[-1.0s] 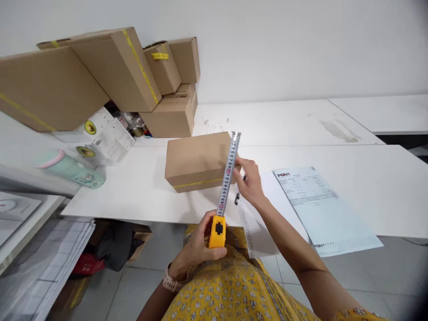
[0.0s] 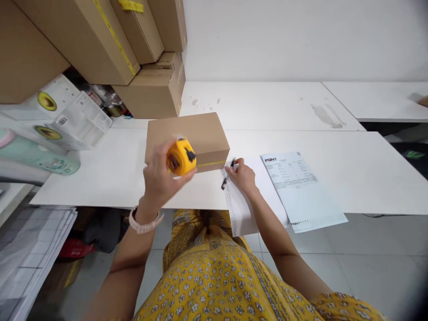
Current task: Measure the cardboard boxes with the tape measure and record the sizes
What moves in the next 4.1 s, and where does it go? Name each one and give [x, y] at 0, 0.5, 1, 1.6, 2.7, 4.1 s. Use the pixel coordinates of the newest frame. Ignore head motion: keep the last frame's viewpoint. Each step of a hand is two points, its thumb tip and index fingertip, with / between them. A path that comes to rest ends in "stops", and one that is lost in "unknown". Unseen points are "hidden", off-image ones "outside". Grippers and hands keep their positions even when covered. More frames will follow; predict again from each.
yellow tape measure: [182, 157] [179, 135] stops
black and clear pen: [228, 174] [253, 173] [265, 182] [270, 174] stops
left hand: [193, 170]/[176, 140] [192, 148]/[188, 133] [233, 211]/[238, 188] [222, 201]/[239, 188] stops
right hand: [230, 166]/[235, 164] [251, 170]/[248, 166] [246, 169]/[243, 172] [245, 171]/[248, 174] [243, 173]/[249, 179] [244, 173]/[250, 179]

